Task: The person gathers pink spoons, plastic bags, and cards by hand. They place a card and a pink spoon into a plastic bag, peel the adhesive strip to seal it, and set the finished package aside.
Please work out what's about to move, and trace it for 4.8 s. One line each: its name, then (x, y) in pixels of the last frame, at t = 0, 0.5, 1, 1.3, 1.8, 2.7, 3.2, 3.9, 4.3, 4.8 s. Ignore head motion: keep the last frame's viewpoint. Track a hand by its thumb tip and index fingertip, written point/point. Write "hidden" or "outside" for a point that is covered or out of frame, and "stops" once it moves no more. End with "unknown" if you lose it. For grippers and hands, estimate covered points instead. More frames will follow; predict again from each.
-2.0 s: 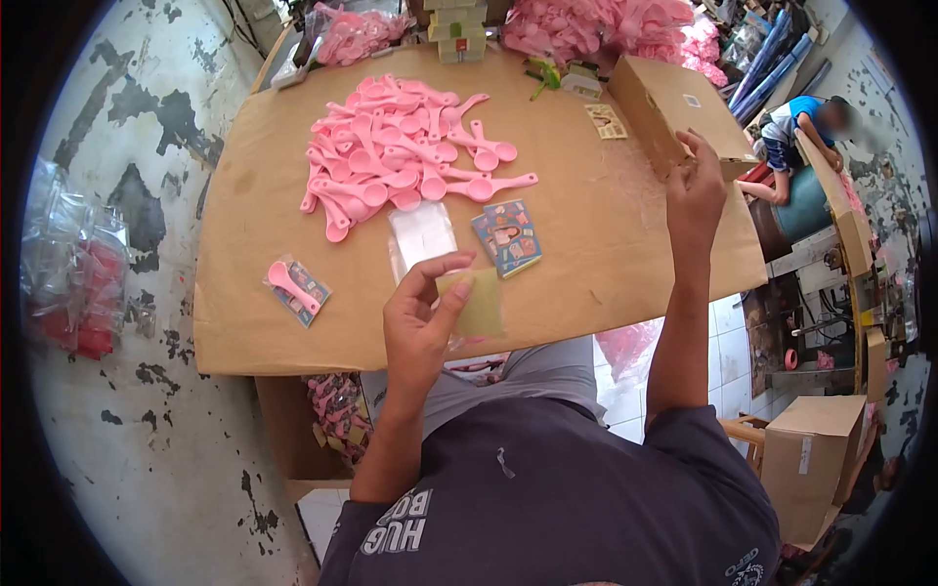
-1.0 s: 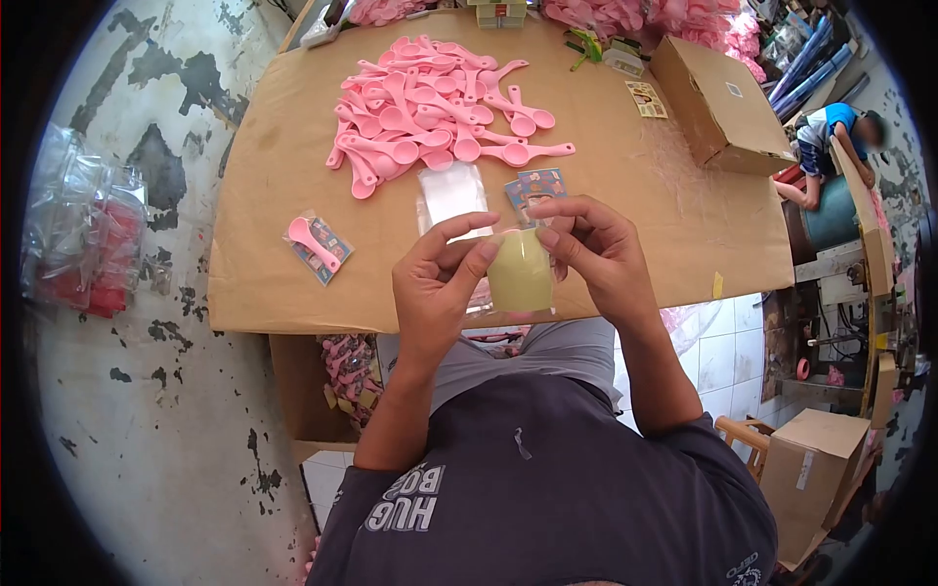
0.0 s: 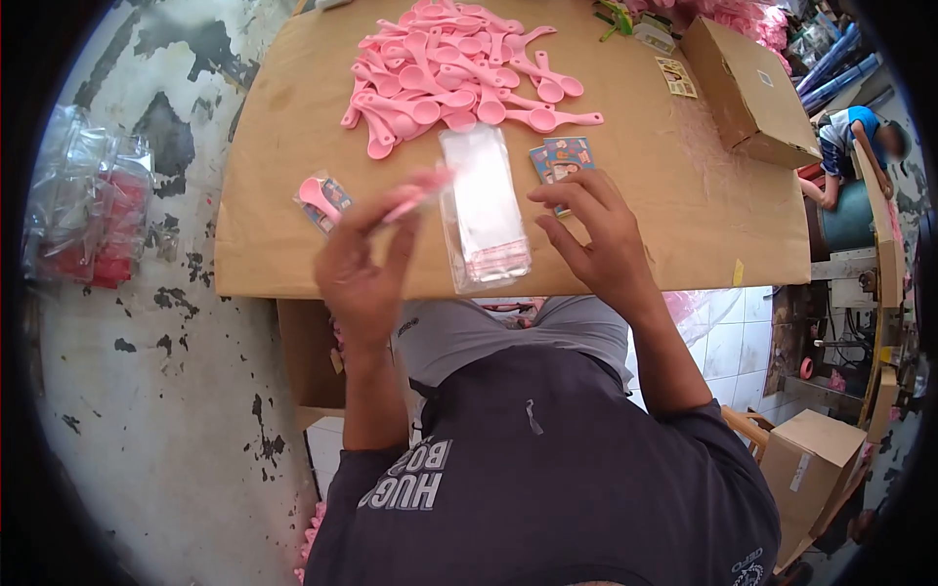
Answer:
sealed packet with pink spoon and card: (418, 195) (345, 175) stops
clear plastic bag: (485, 205) (485, 205) (461, 199) (462, 200) (475, 169) (458, 207) (445, 193) (480, 196) (512, 206) (517, 213)
blue illustrated card: (567, 160) (567, 160) (567, 160) (567, 160) (567, 160) (573, 169) (554, 179) (523, 201) (511, 193) (522, 216)
left hand: (418, 217)/(408, 185) (348, 215)/(354, 183) (472, 205)/(466, 207) (478, 224)/(470, 215) (475, 235)/(471, 228) (471, 199)/(475, 179) (442, 180)/(445, 160) (501, 187)/(497, 159) (518, 197)/(514, 173) (507, 167)/(466, 104)
right hand: (539, 223)/(540, 191) (504, 221)/(510, 209) (513, 212)/(518, 206) (512, 214)/(517, 208) (524, 180)/(529, 172) (578, 180)/(607, 180) (591, 188)/(586, 183) (564, 211)/(560, 202) (552, 197)/(552, 188) (545, 221)/(546, 220)

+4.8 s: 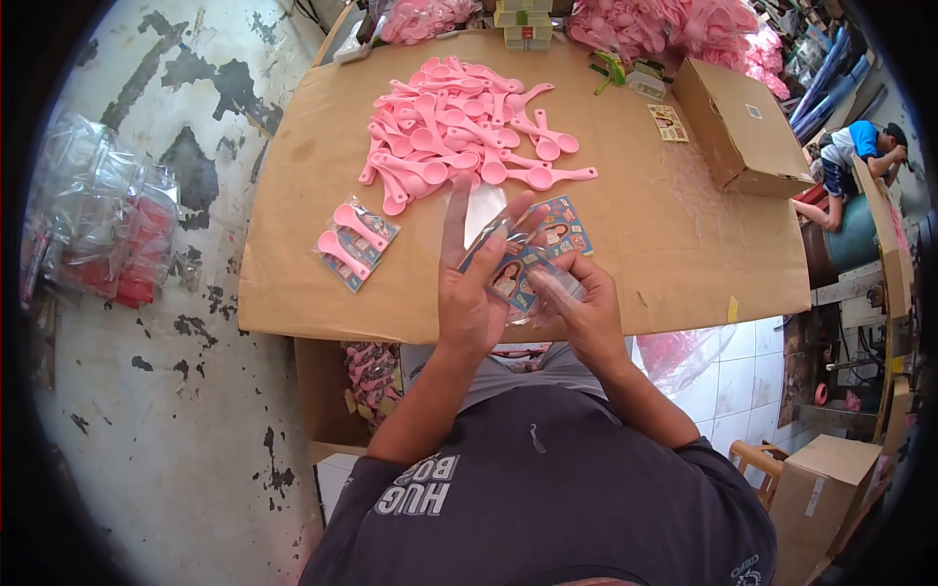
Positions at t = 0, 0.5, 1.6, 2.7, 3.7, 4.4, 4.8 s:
clear plastic bag: (516, 267) (446, 271) (434, 289) (452, 291) (471, 304) (486, 302) (478, 298)
blue illustrated card: (516, 271) (469, 283) (448, 300) (472, 305) (486, 319) (500, 314) (494, 311)
left hand: (499, 229)/(465, 173) (440, 236)/(440, 201) (415, 255)/(421, 224) (436, 256)/(454, 225) (471, 268)/(492, 246) (511, 283)/(509, 262) (494, 270)/(498, 249)
right hand: (537, 274)/(539, 273) (634, 207)/(620, 266) (634, 206)/(584, 183) (525, 329)/(500, 282) (540, 315)/(513, 245) (522, 289)/(524, 263) (583, 238)/(577, 274)

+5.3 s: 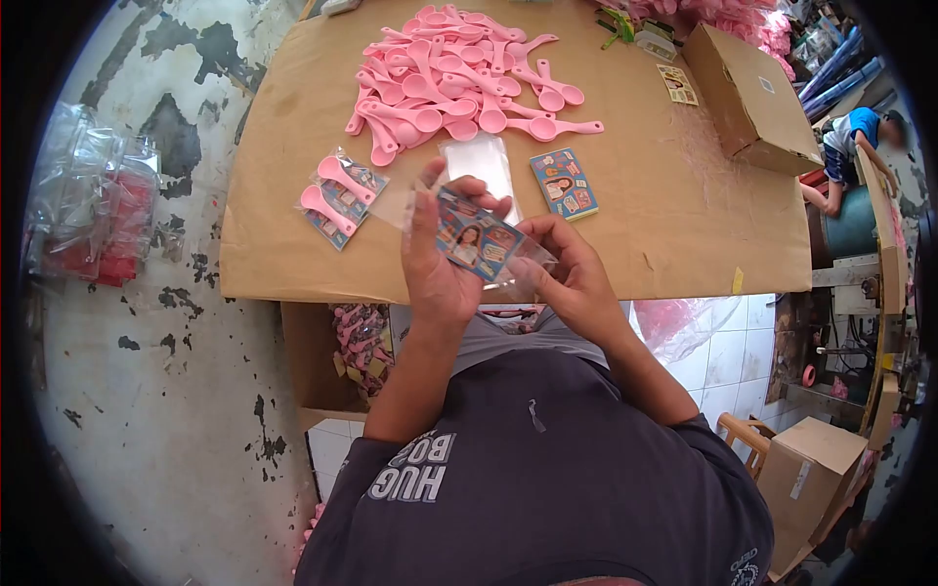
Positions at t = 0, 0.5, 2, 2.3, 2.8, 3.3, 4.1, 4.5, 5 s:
clear plastic bag: (466, 234) (484, 237) (419, 194) (466, 205) (483, 217) (500, 215) (503, 235) (548, 231) (528, 252)
blue illustrated card: (475, 237) (475, 233) (418, 194) (458, 202) (479, 222) (499, 217) (500, 231) (548, 234) (528, 253)
pink plastic spoon: (557, 127) (557, 127) (515, 237) (483, 215) (469, 198) (490, 198) (495, 205) hidden hidden
left hand: (410, 193)/(435, 159) (448, 203)/(489, 173) (357, 175)/(389, 140) (407, 170)/(446, 140) (452, 180)/(486, 159) (490, 181)/(513, 165) (488, 181)/(529, 166) (495, 189)/(523, 160) (537, 217)/(532, 178)
right hand: (517, 260)/(518, 235) (500, 253)/(517, 229) (557, 247)/(553, 237) (544, 248)/(538, 224) (516, 250)/(537, 215) (530, 249)/(552, 200) (555, 233)/(526, 216) (565, 218)/(579, 155) (576, 206)/(600, 159)

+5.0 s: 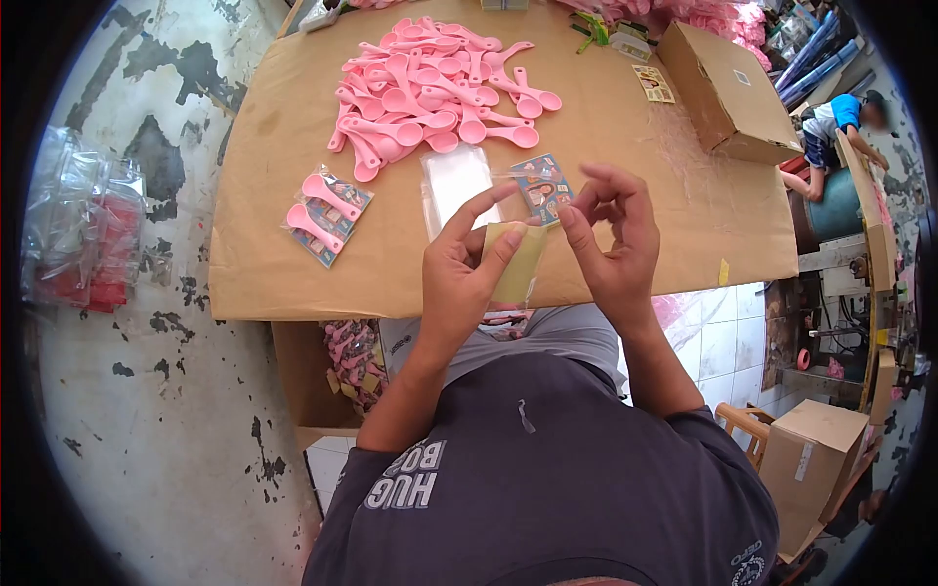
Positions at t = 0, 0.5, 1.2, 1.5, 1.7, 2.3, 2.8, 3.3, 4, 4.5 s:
clear plastic bag: (514, 259) (525, 259) (512, 242) (507, 243) (518, 244) (541, 254) (525, 249) (331, 196) (317, 190) (317, 190)
blue illustrated card: (514, 261) (525, 262) (512, 243) (507, 244) (518, 244) (540, 254) (526, 249) (336, 197) (324, 192) (324, 192)
clear plastic bag: (457, 188) (457, 188) (457, 188) (457, 188) (457, 188) (457, 188) (457, 188) (457, 188) (393, 201) (422, 198)
left hand: (521, 224)/(514, 186) (540, 250)/(528, 186) (515, 211)/(512, 192) (508, 217)/(505, 196) (503, 215)/(501, 192) (499, 225)/(506, 215) (507, 248)/(504, 207) (311, 227)/(313, 189) (376, 227)/(395, 227) (445, 216)/(453, 222)
right hand: (559, 211)/(580, 164) (558, 196)/(558, 176) (635, 202)/(628, 190) (543, 213)/(537, 205) (548, 203)/(542, 196) (583, 213)/(570, 218) (545, 228)/(559, 179) (622, 159)/(621, 139) (492, 214)/(494, 205) (479, 254)/(475, 234)

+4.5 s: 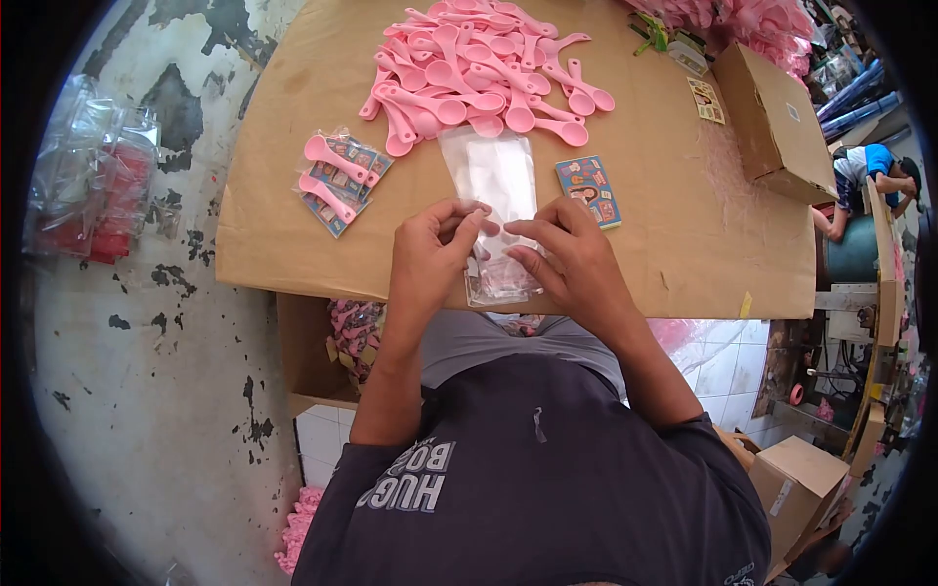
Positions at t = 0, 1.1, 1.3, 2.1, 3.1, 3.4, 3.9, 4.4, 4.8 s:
clear plastic bag: (481, 198) (407, 198) (422, 200) (438, 185) (489, 201) (492, 208) (467, 189) stops
pink plastic spoon: (586, 89) (586, 89) (566, 83) (547, 205) (549, 204) (544, 206) (623, 154) stops
left hand: (484, 207)/(490, 214) (410, 206)/(406, 186) (430, 209)/(425, 187) (441, 186)/(435, 160) (497, 192)/(495, 166) (506, 194)/(505, 169) (478, 189)/(479, 168) (470, 194)/(472, 167) (478, 191)/(479, 161)
right hand: (515, 255)/(515, 233) (605, 80)/(603, 64) (563, 68)/(559, 48) (602, 213)/(606, 212) (598, 232)/(600, 226) (592, 237)/(596, 228) (659, 175)/(663, 174) (590, 199)/(616, 187) (614, 190)/(625, 180)

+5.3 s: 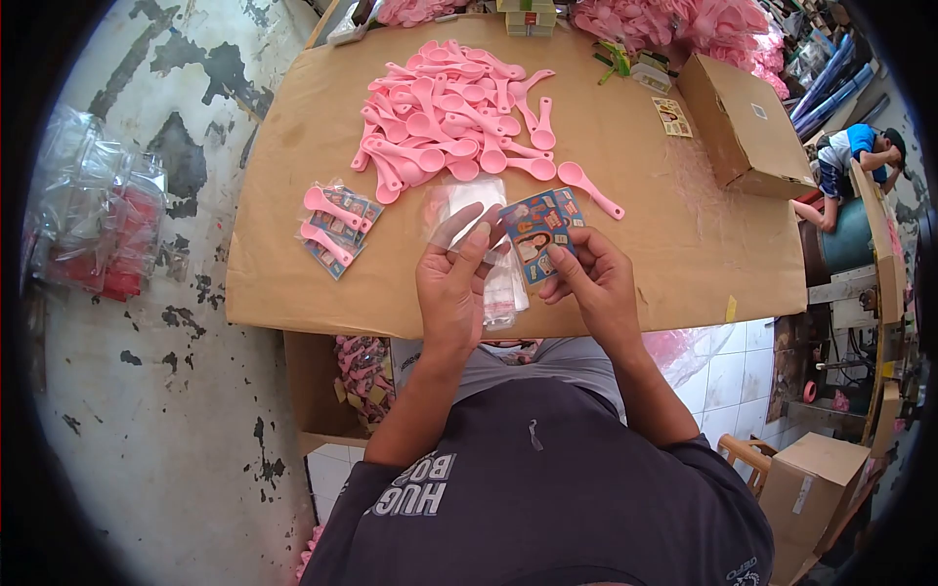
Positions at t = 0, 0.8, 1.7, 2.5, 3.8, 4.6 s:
clear plastic bag: (465, 230) (482, 228) (493, 261) (490, 272) (389, 251) (434, 239)
blue illustrated card: (544, 233) (511, 242) (498, 266) (478, 270) (382, 252) (428, 238)
pink plastic spoon: (586, 186) (586, 186) (586, 186) (586, 186) (565, 226) (517, 264)
left hand: (479, 228)/(478, 201) (520, 251)/(518, 229) (488, 246)/(448, 184) (490, 252)/(499, 212) (349, 244)/(370, 199) (401, 221)/(420, 183)
right hand: (556, 245)/(548, 239) (548, 248)/(550, 238) (531, 262)/(528, 254) (511, 279)/(539, 275) (597, 243)/(597, 237) (572, 270)/(572, 261)

